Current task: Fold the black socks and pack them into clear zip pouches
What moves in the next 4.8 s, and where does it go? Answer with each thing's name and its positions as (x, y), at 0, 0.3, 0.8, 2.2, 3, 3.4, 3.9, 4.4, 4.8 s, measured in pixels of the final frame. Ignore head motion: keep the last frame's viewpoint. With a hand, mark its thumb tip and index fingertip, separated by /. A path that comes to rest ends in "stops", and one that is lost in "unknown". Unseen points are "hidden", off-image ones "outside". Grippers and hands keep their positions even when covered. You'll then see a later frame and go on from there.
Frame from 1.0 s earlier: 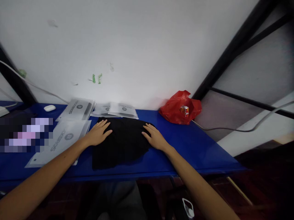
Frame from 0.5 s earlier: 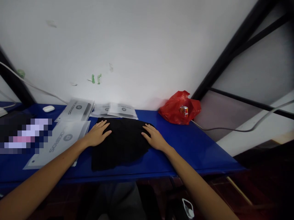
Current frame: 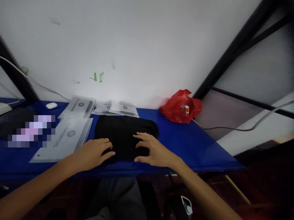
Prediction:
black sock: (124, 137) (125, 137) (125, 133) (124, 133) (126, 134) (128, 139) (120, 134) (121, 132) (130, 132)
left hand: (114, 152)/(112, 152) (106, 160)/(110, 147) (102, 139)/(105, 138) (101, 141)/(103, 143) (108, 133)/(107, 127) (110, 142)/(103, 141) (96, 127)/(91, 130) (105, 116)/(102, 114) (117, 133)/(120, 130)
right hand: (136, 160)/(136, 149) (146, 148)/(139, 146) (144, 141)/(144, 144) (149, 142)/(144, 142) (142, 132)/(141, 125) (149, 128)/(148, 123) (151, 125)/(149, 121) (149, 128)/(148, 124) (148, 126)/(146, 120)

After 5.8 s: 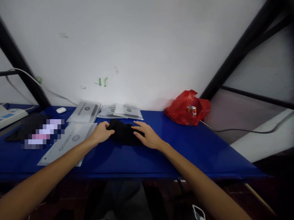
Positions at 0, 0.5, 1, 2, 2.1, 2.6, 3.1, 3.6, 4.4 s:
black sock: (124, 133) (122, 133) (125, 131) (110, 137) (111, 137) (145, 136) (161, 142) (161, 142) (157, 142)
frosted zip pouch with logo: (70, 141) (70, 141) (70, 141) (47, 143) (47, 143) (96, 138) (113, 130) (115, 131) (119, 130)
left hand: (114, 131)/(111, 129) (111, 128)/(113, 125) (132, 150)/(133, 142) (86, 143)/(87, 145) (86, 144)/(87, 145) (109, 148)/(115, 149) (118, 133)/(121, 137) (116, 133)/(119, 136) (109, 133)/(113, 132)
right hand: (135, 133)/(131, 128) (150, 133)/(148, 128) (150, 131)/(148, 126) (113, 139)/(110, 129) (114, 139)/(112, 130) (145, 138)/(144, 131) (133, 147)/(120, 139) (124, 141)/(122, 136) (159, 157)/(156, 139)

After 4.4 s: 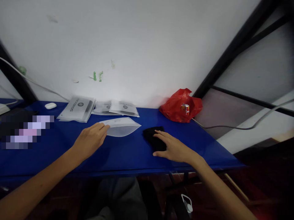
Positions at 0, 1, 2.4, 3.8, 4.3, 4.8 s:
black sock: (153, 138) (150, 134) (127, 134) hidden (123, 134) (121, 138)
frosted zip pouch with logo: (118, 127) (120, 126) (120, 123) (125, 129) (122, 130) (122, 132)
left hand: (105, 130)/(109, 129) (109, 129)/(109, 132) (113, 129)/(114, 132) (115, 137)/(122, 136) (112, 138)/(119, 135) (111, 147)/(116, 142)
right hand: (154, 153)/(152, 135) (157, 142)/(149, 127) (137, 137)/(126, 130) unknown

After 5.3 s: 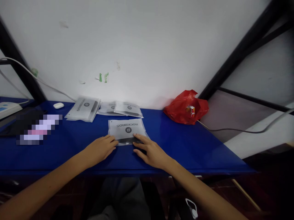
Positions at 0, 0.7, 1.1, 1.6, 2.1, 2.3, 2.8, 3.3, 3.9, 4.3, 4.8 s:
frosted zip pouch with logo: (127, 132) (127, 131) (127, 129) (123, 131) (123, 132) (120, 131) (121, 132) (122, 130) (125, 131) (125, 130) (126, 128)
left hand: (114, 146)/(118, 145) (109, 145)/(116, 144) (111, 139)/(116, 141) (115, 130)/(115, 130) (116, 132)/(119, 135) (118, 134)/(122, 137) (116, 138)/(121, 142) (109, 132)/(112, 135) (122, 136)/(123, 138) (119, 135)/(122, 138) (111, 131)/(117, 133)
right hand: (135, 151)/(132, 144) (137, 151)/(134, 144) (136, 143)/(136, 141) (130, 134)/(126, 134) (124, 135)/(120, 131) (124, 135)/(120, 136) (126, 140)/(122, 142) (133, 138)/(130, 139) (131, 137)/(126, 137) (133, 137)/(130, 139) (141, 134)/(139, 136)

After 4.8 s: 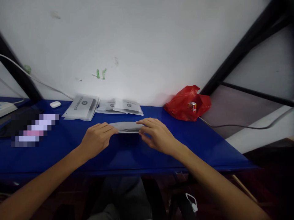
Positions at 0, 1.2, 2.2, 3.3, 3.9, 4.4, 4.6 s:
black sock: hidden (124, 134) (121, 118) hidden hidden hidden hidden
frosted zip pouch with logo: (126, 127) (124, 131) (121, 114) (118, 104) (118, 104) (113, 103) (113, 103)
left hand: (110, 131)/(116, 132) (101, 133)/(103, 128) (100, 114)/(101, 116) (114, 102)/(115, 99) (115, 106)/(112, 99) (110, 130)/(111, 124) (109, 131)/(110, 125)
right hand: (142, 133)/(139, 135) (146, 136)/(144, 130) (141, 118)/(140, 121) (124, 106)/(121, 101) (123, 108)/(125, 102) (129, 130)/(128, 123) (129, 130)/(128, 124)

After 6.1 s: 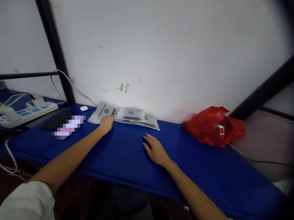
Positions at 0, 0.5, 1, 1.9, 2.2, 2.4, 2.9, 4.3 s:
frosted zip pouch with logo: (104, 112) (97, 125) (129, 140) (130, 135) (131, 135) (131, 135) (134, 134) (136, 155)
left hand: (109, 121)/(112, 121) (106, 131)/(107, 129) (117, 150)/(125, 150) (120, 139)/(128, 141) (139, 148)/(140, 145) (145, 149)/(143, 149) (124, 139)/(122, 140) (130, 136)/(124, 140)
right hand: (144, 144)/(143, 136) (144, 143)/(142, 136) (145, 150)/(140, 145) (148, 146)/(145, 146) (146, 148)/(143, 148) (147, 147)/(143, 148) (152, 144)/(148, 146) (143, 147)/(144, 144)

